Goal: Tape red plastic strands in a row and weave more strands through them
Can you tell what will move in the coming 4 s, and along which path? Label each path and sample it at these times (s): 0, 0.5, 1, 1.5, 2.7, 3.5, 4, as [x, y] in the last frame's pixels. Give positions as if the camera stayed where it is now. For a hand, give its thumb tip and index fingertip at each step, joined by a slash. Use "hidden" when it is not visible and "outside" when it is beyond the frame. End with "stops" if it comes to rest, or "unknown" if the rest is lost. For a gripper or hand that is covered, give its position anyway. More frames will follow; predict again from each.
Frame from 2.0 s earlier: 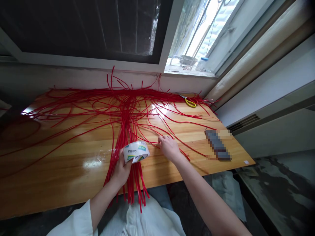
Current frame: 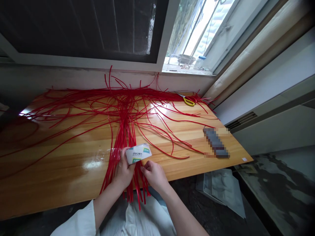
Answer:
roll of clear tape: [138, 153] [144, 153] [143, 155] [147, 149] [144, 147] [147, 149] [149, 151]
left hand: [133, 159]/[129, 148] [139, 159]/[133, 147] [139, 161]/[128, 144] [140, 160]/[134, 146] [140, 164]/[142, 156] [129, 150]/[134, 142] [132, 152]/[138, 142]
right hand: [143, 167]/[144, 171] [145, 165]/[147, 169] [151, 155]/[147, 142] [155, 151]/[150, 142] [152, 142]/[148, 136] [156, 145]/[151, 139] [156, 144]/[150, 137]

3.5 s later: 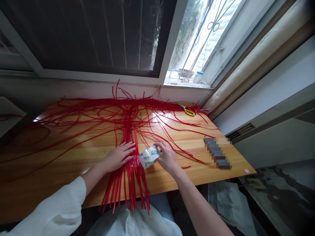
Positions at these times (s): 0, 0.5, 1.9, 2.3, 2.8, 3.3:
roll of clear tape: [150, 157] [151, 158] [142, 153] stops
red plastic strand: [186, 167] [186, 167] [186, 167] [163, 160] [155, 164] [153, 160]
left hand: [132, 157]/[137, 149] [135, 159]/[141, 150] [138, 154]/[137, 152] [137, 156]/[136, 153] stops
right hand: [158, 153]/[154, 146] [158, 152]/[153, 144] [151, 152]/[149, 142] [166, 159]/[165, 161] [154, 165]/[153, 170] [152, 159]/[152, 162]

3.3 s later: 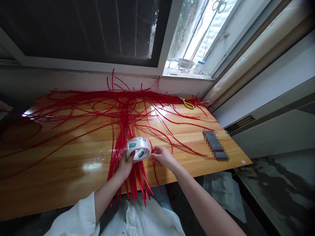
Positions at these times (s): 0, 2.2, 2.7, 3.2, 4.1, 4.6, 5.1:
red plastic strand: [152, 154] [149, 159] [160, 158] [146, 162] hidden hidden hidden
red plastic strand: hidden [172, 142] [172, 142] [172, 142] [171, 140] [171, 135] [154, 157]
right hand: [151, 154]/[151, 156] [150, 160]/[147, 162] [161, 161]/[158, 158] [147, 162]/[147, 165] [171, 141]/[171, 140] [171, 136]/[172, 139] [153, 159]/[155, 160]

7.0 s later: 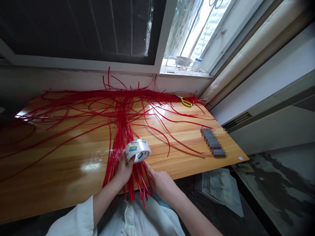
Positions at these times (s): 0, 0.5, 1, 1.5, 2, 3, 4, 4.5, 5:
roll of clear tape: [138, 151] [137, 151] [137, 150] [138, 151] [138, 151] [146, 154] [144, 154] [142, 154] [150, 150]
red plastic strand: [146, 164] [154, 162] [147, 162] [151, 157] [146, 162] [149, 165] hidden hidden hidden
left hand: [133, 154]/[130, 149] [132, 153]/[130, 148] [132, 153]/[129, 149] [133, 153]/[129, 149] [134, 155]/[129, 149] [140, 159]/[136, 150] [139, 159]/[135, 151] [138, 159]/[134, 150] [132, 153]/[140, 144]
right hand: [153, 178]/[146, 162] [161, 180]/[155, 162] [155, 177]/[147, 162] [157, 174]/[152, 158] [153, 173]/[146, 160] [153, 176]/[147, 163] [171, 140]/[171, 141] [161, 153]/[156, 141] [154, 150]/[151, 140]

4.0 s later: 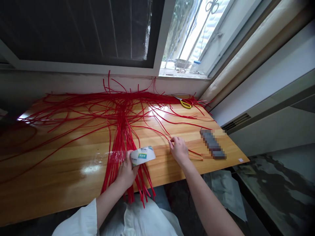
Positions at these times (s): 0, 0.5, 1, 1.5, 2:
roll of clear tape: [143, 155] [141, 155] [149, 152] [152, 150] [152, 149]
red plastic strand: [160, 133] [151, 132] stops
left hand: [138, 161]/[134, 153] [137, 161]/[133, 152] [131, 154]/[139, 145] [139, 157]/[144, 149] [136, 155]/[141, 147]
right hand: [170, 141]/[170, 142] [160, 155]/[155, 143] [153, 152]/[150, 141] [154, 149]/[155, 142] [153, 149]/[155, 140]

